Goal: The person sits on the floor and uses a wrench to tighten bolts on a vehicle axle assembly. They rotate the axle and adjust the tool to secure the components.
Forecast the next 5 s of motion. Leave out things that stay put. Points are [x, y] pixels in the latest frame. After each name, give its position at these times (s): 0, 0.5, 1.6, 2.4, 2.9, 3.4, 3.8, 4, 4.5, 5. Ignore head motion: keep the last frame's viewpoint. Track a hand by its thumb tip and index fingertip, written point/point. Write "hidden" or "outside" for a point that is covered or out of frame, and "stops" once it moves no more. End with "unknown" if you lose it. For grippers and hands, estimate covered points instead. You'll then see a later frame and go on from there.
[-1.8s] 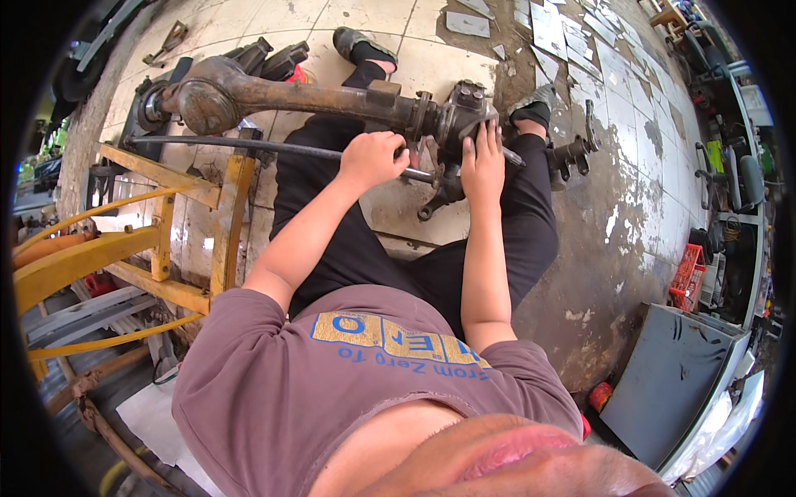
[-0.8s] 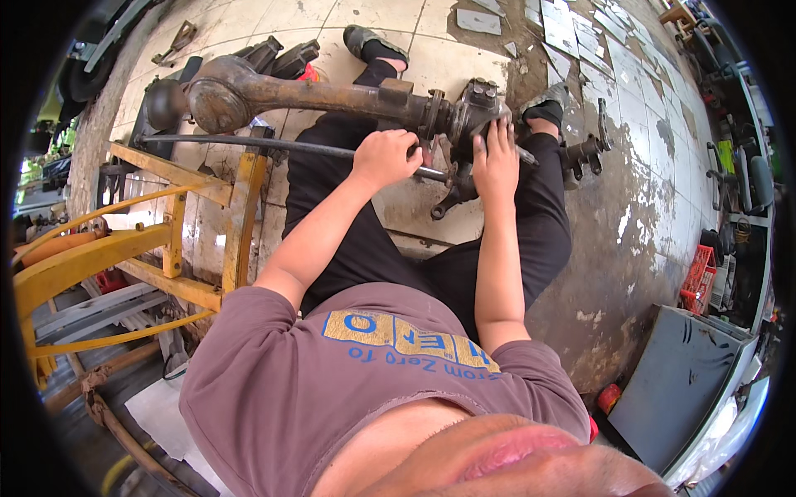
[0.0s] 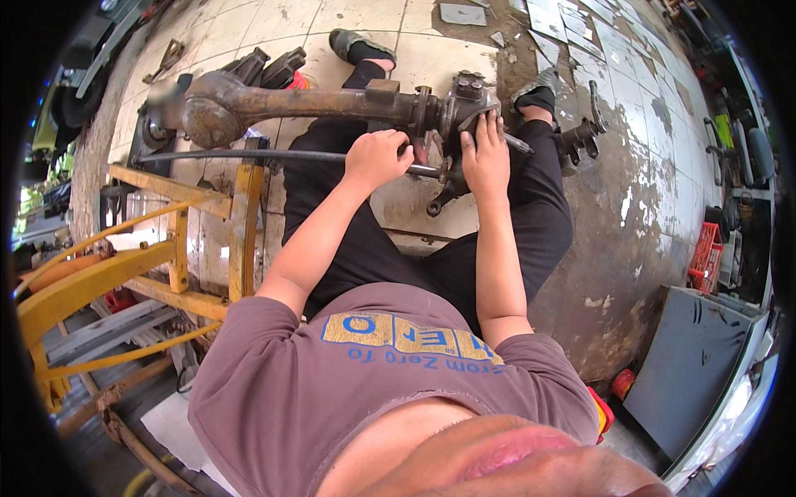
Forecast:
dark brown piece of sandpaper: [480, 121] [484, 111] [486, 104] [477, 120] [479, 116] [478, 110] [497, 119] [495, 114] [496, 118] [447, 136]
left hand: [407, 149]/[403, 145] [408, 146]/[401, 145] [407, 146]/[401, 143] [408, 149]/[402, 145] [407, 149]/[401, 146] [406, 143]/[400, 139] [402, 146]/[398, 144] [403, 145]/[400, 142] [397, 144]/[395, 141] [443, 142]/[441, 122]
right hand: [462, 133]/[482, 113] [469, 120]/[485, 103] [471, 119]/[485, 101] [462, 128]/[478, 109] [463, 128]/[480, 109] [460, 126]/[481, 102] [491, 117]/[497, 110] [488, 123]/[502, 110] [493, 124]/[499, 111] [448, 146]/[445, 125]

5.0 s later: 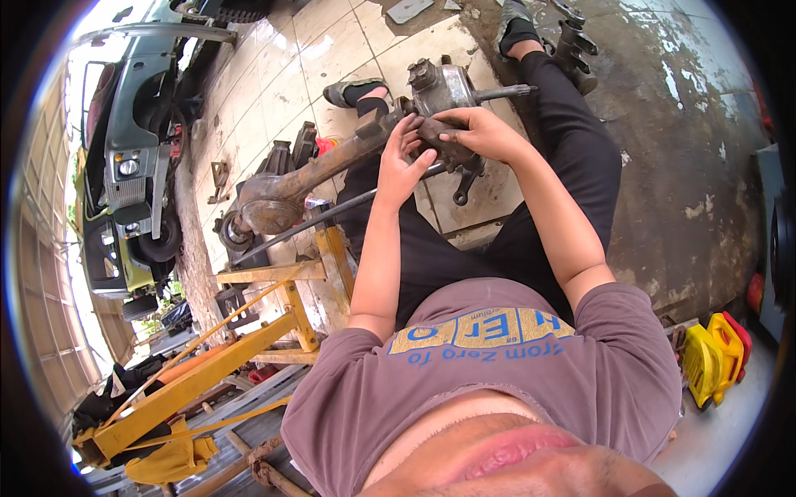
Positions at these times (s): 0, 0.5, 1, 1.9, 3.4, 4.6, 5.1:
dark brown piece of sandpaper: [434, 132] [412, 142] [413, 160] [489, 89] [483, 82] [484, 92] [486, 91]
left hand: [429, 141]/[421, 124] [400, 148]/[402, 140] [419, 170]/[411, 162] [452, 126]/[444, 123] [452, 132]/[433, 109] stops
right hand: [442, 139]/[430, 122] [421, 156]/[405, 117] [427, 166]/[416, 162] [496, 115]/[481, 90] stops

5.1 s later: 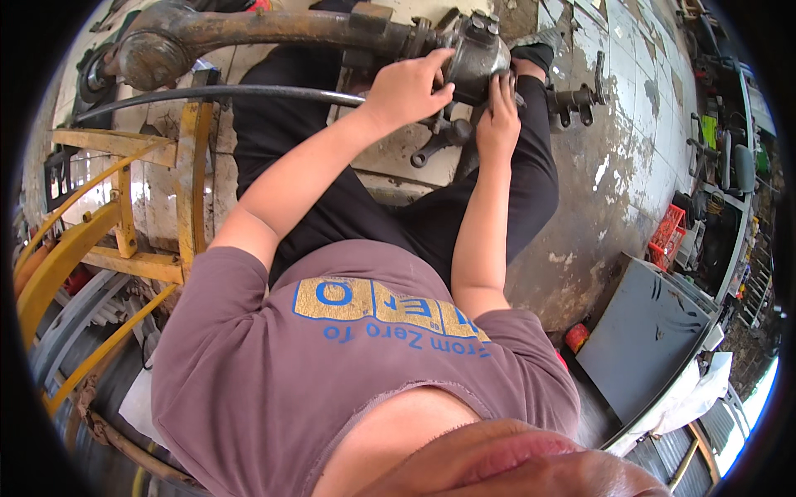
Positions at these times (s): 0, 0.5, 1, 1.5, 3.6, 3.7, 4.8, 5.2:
dark brown piece of sandpaper: [504, 81] [508, 69] [508, 67] [502, 79] [503, 70] [508, 63] [507, 61] [499, 75]
right hand: [496, 105]/[494, 73] [496, 98]/[500, 68] [501, 92]/[503, 61] [496, 98]/[496, 67] [497, 97]/[496, 65] [501, 92]/[501, 60] [502, 87]/[501, 56] [497, 96]/[496, 66]

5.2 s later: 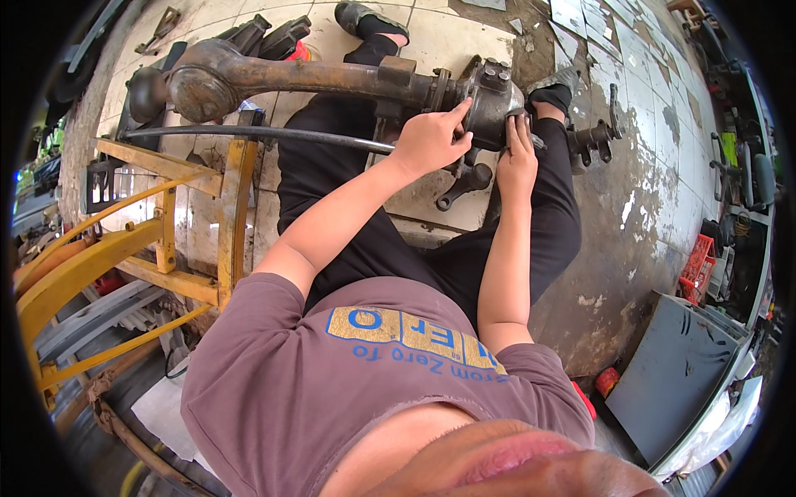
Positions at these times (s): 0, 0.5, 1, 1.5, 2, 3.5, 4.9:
dark brown piece of sandpaper: [516, 119] [519, 110] [518, 109] [513, 118] [511, 130] [447, 143] [519, 119]
left hand: [467, 136]/[469, 101] [467, 136]/[468, 101] [465, 136]/[466, 101] [464, 136]/[464, 101] [470, 137]/[469, 99] [440, 128]/[443, 113] [464, 135]/[468, 111]
right hand: [516, 139]/[512, 110] [516, 138]/[512, 108] [512, 136]/[507, 107] [509, 140]/[504, 111] [512, 142]/[513, 121] [448, 140]/[442, 125] [518, 143]/[515, 114]

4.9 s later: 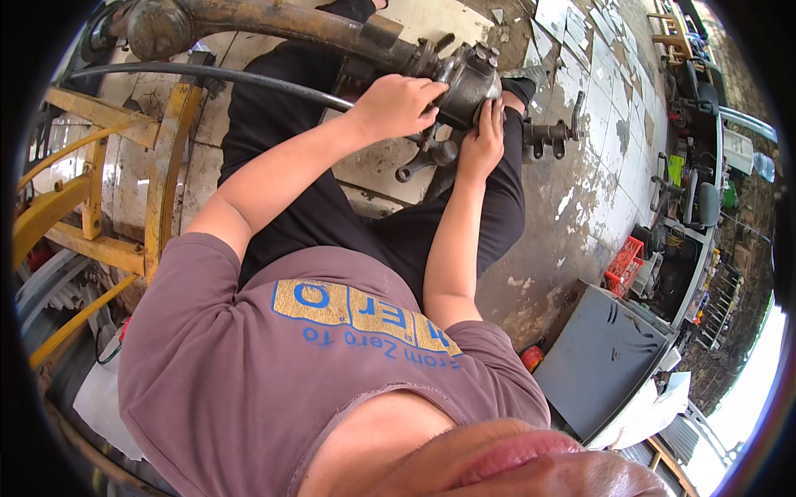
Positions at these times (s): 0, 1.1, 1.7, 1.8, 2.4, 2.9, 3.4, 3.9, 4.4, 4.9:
dark brown piece of sandpaper: [489, 108] [488, 104] [484, 106] [476, 114] [475, 108] [469, 110] [478, 97] [481, 97] [477, 108] [476, 109]
left hand: [435, 113]/[444, 91] [439, 115]/[443, 93] [433, 115]/[441, 91] [430, 113]/[438, 91] [423, 108]/[431, 86] stops
right hand: [482, 130]/[486, 102] [480, 128]/[481, 101] [477, 125]/[478, 100] [473, 128]/[475, 102] [468, 122]/[473, 95] stops

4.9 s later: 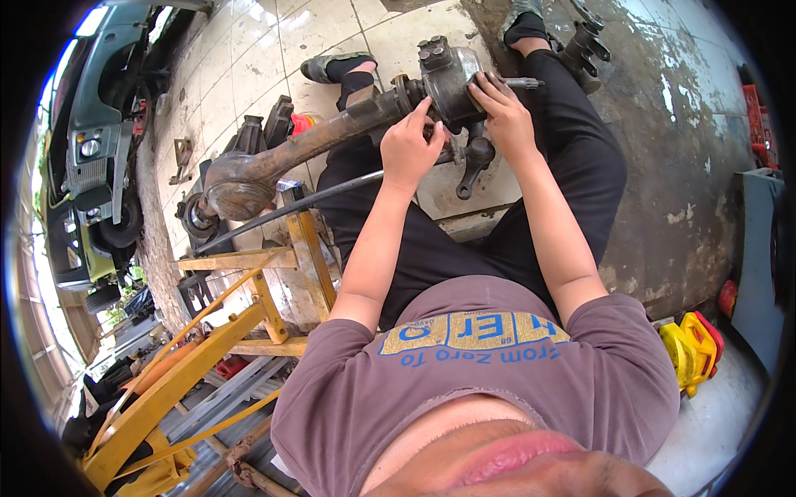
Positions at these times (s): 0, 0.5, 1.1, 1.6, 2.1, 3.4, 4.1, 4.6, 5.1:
dark brown piece of sandpaper: [484, 86] [482, 76] [486, 82] [483, 70] [485, 82] [447, 127] [479, 106] [454, 40] [431, 7]
left hand: [438, 125]/[430, 102] [439, 124]/[432, 101] [440, 125]/[432, 101] [440, 123]/[431, 99] [440, 124]/[432, 99] [431, 140]/[419, 123] [453, 97]/[457, 77] [433, 51]/[433, 32] [422, 12]/[411, 1]
right hand: [490, 100]/[468, 78] [491, 98]/[468, 76] [495, 102]/[471, 80] [494, 95]/[472, 73] [498, 95]/[476, 75] [453, 127]/[445, 116] [485, 117]/[487, 99] [462, 60]/[468, 38] [438, 30]/[430, 1]

